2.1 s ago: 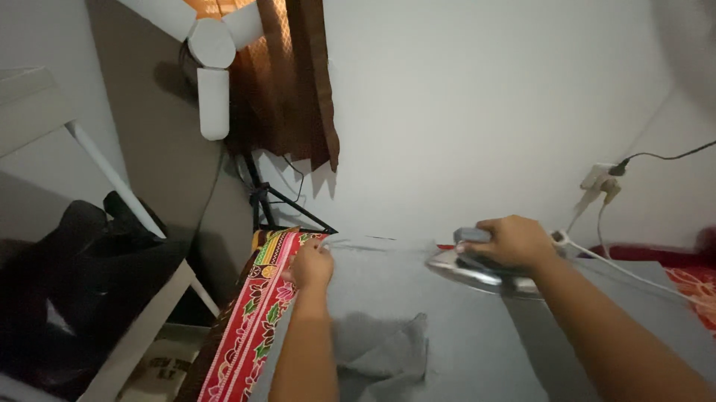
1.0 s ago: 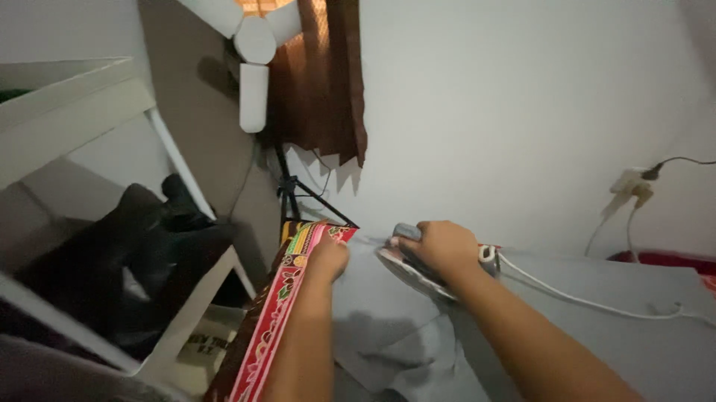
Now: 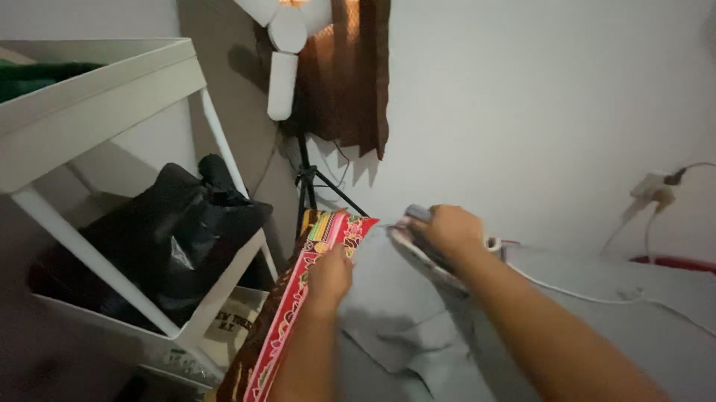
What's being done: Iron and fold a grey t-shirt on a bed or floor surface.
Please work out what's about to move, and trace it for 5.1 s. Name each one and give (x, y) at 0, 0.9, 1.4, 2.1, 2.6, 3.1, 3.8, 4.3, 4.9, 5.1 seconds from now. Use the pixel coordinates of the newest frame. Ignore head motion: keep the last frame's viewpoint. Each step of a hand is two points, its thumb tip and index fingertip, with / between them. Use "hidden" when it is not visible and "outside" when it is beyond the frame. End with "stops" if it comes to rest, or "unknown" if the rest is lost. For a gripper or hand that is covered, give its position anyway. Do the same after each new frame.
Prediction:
electric iron: (439, 248) (533, 351) (398, 307) (395, 248) (409, 257) (403, 252) (497, 305) (576, 280) (667, 313) outside
grey t-shirt: (503, 329) (525, 361) (512, 339) stops
left hand: (351, 261)/(344, 252) (442, 393)/(443, 382) (417, 373)/(421, 370) (361, 319)/(338, 301) (363, 318)/(348, 299) (359, 312)/(343, 290) (367, 306)/(346, 288) (444, 334)/(427, 300) (449, 339)/(432, 305) (464, 334)/(456, 308)
right hand: (409, 222)/(432, 224) (489, 345)/(493, 303) (361, 297)/(385, 279) (358, 227)/(386, 227) (374, 237)/(406, 235) (370, 234)/(401, 233) (466, 280)/(487, 273) (532, 242)/(563, 252) (600, 266)/(627, 282) (626, 356)/(651, 338)

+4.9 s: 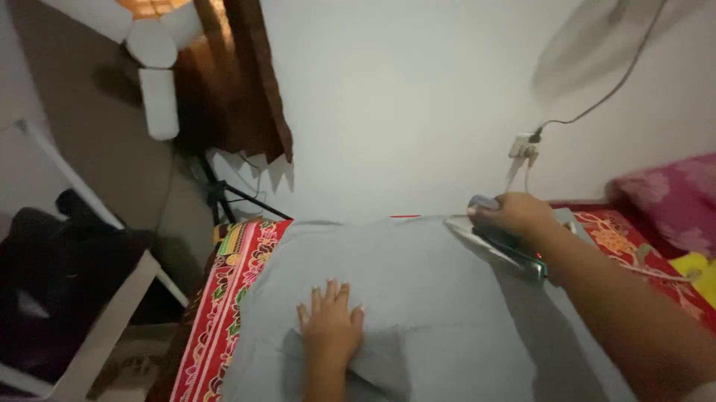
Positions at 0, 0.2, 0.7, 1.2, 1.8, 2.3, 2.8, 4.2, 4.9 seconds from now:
electric iron: (503, 239) (517, 303) (572, 243) (610, 235) (663, 231) (641, 226) (643, 232) stops
grey t-shirt: (431, 313) (431, 313) (431, 313) (431, 313) (431, 313) (432, 310) (431, 310) (454, 309) (456, 315)
left hand: (360, 309)/(344, 283) (372, 301)/(363, 279) (503, 339)/(480, 302) (488, 347)/(472, 314) (487, 333)/(473, 301) (344, 329)/(318, 320) (320, 337)/(298, 334) (281, 317)/(247, 310) (271, 316)/(255, 301)
right hand: (469, 213)/(495, 222) (491, 282)/(513, 263) (545, 224)/(573, 225) (589, 195)/(629, 189) (662, 239)/outside (623, 244)/(662, 231) (410, 331)/(412, 321) (365, 332)/(361, 322) (368, 367)/(365, 329)

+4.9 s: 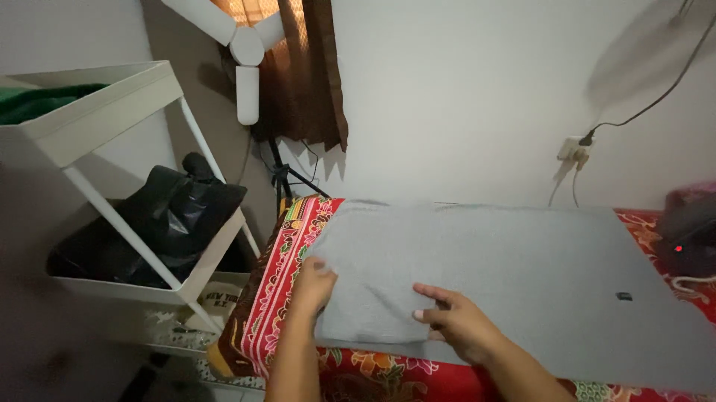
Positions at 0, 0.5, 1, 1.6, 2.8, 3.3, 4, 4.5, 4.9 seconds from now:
grey t-shirt: (498, 286) (497, 286) (482, 280) (482, 280) (482, 280) (482, 280) (482, 280) (473, 256) (487, 269)
left hand: (332, 273)/(320, 261) (333, 290)/(328, 268) (368, 287)/(345, 262) (455, 309)/(421, 280) (542, 322)/(508, 286) (509, 296)/(480, 269) (382, 219)/(357, 206) (362, 208)/(341, 205) (350, 209)/(353, 198)
right hand: (417, 316)/(414, 289) (423, 321)/(431, 281) (411, 325)/(426, 286) (487, 324)/(504, 290) (649, 340)/(681, 313) (535, 319)/(546, 290) (502, 222)/(510, 207) (508, 207)/(516, 209) (557, 225)/(567, 219)

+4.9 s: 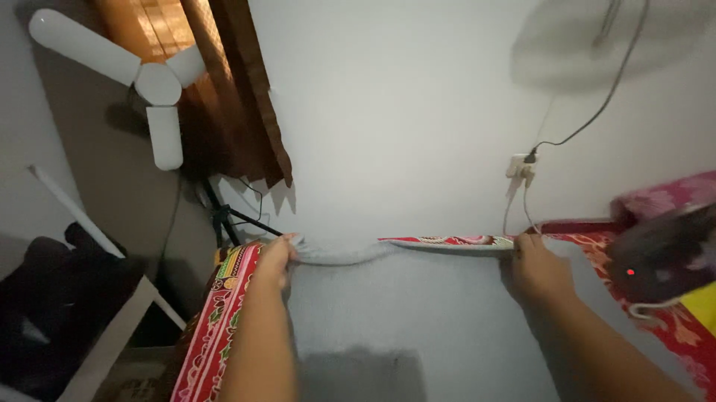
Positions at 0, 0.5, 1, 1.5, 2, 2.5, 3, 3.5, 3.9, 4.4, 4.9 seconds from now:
grey t-shirt: (436, 324) (440, 350) (434, 340) (452, 352) (450, 354) (455, 364) (434, 347) (432, 352) (453, 355) (443, 360) (440, 371)
left hand: (293, 249)/(297, 236) (309, 288)/(295, 282) (299, 279)/(291, 283) (324, 334)/(333, 320) (327, 342)/(336, 335) (261, 322)/(279, 313) (274, 327)/(265, 328) (264, 330)/(256, 332) (296, 315)/(271, 323) (258, 319)/(245, 320) (252, 303)/(246, 309)
right hand: (509, 260)/(519, 251) (522, 299)/(518, 288) (516, 300)/(516, 288) (524, 304)/(523, 293) (547, 294)/(553, 290) (573, 316)/(576, 294) (586, 333)/(590, 320) (609, 342)/(609, 328) (614, 335)/(611, 325) (619, 338)/(621, 333) (532, 327)/(558, 297)

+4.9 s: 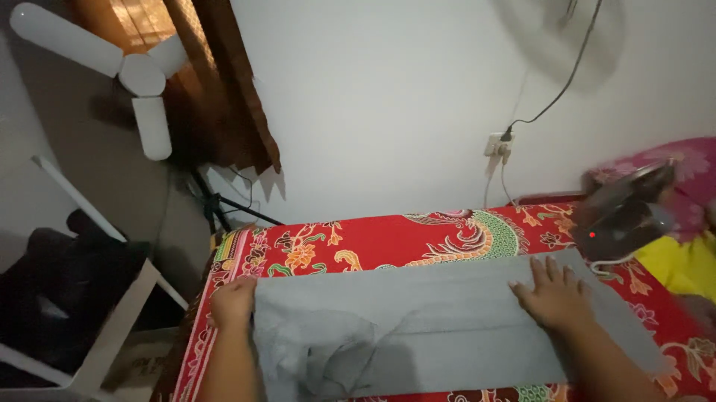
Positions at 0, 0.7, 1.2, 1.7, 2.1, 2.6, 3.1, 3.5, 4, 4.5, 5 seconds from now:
grey t-shirt: (431, 329) (425, 318) (415, 323) (436, 319) (430, 321) (435, 326) (432, 326) (433, 325) (441, 330) (427, 333) (427, 333)
left hand: (253, 278)/(248, 284) (306, 276)/(297, 267) (271, 291)/(252, 279) (256, 304)/(238, 302) (325, 287)/(320, 277) (388, 306)/(381, 277) (390, 304)/(381, 277) (335, 288)/(316, 271) (263, 284)/(253, 282) (297, 271)/(291, 257) (443, 291)/(427, 257)
right hand: (513, 284)/(537, 256) (462, 271)/(479, 251) (437, 312)/(439, 274) (456, 333)/(448, 321) (425, 347)/(417, 327) (404, 343)/(410, 338) (397, 347)/(399, 345) (453, 284)/(466, 255) (499, 272)/(516, 248) (505, 286)/(523, 264) (477, 312)/(471, 307)

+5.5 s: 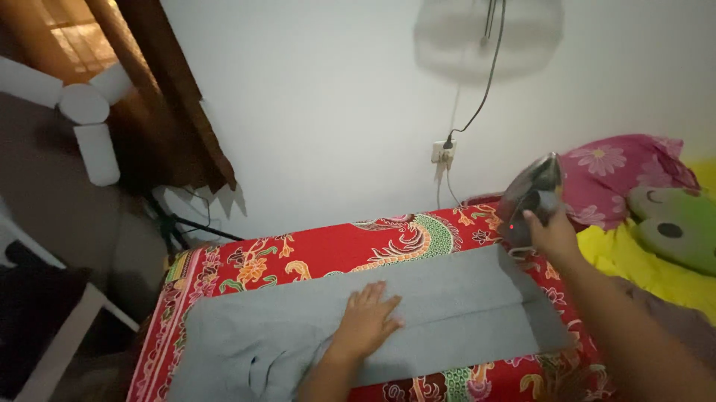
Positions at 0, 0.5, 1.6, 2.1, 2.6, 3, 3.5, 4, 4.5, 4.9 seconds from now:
electric iron: (530, 203) (429, 299) (387, 324) (352, 305) (397, 276) (461, 271) (534, 257) (523, 255) (502, 231) (505, 222)
left hand: (402, 325)/(398, 298) (358, 333)/(362, 327) (319, 310)/(314, 303) (248, 297)/(223, 289) (267, 304)/(214, 290) (355, 276)/(337, 252) (406, 289)/(384, 263) (403, 287)/(382, 263) stops
right hand: (526, 212)/(547, 201) (406, 298)/(408, 279) (360, 322)/(364, 292) (324, 299)/(340, 280) (370, 263)/(392, 262) (435, 256)/(453, 249) (516, 225)/(536, 231) (491, 242)/(507, 232) (470, 225)/(485, 211) (483, 202)/(502, 197)

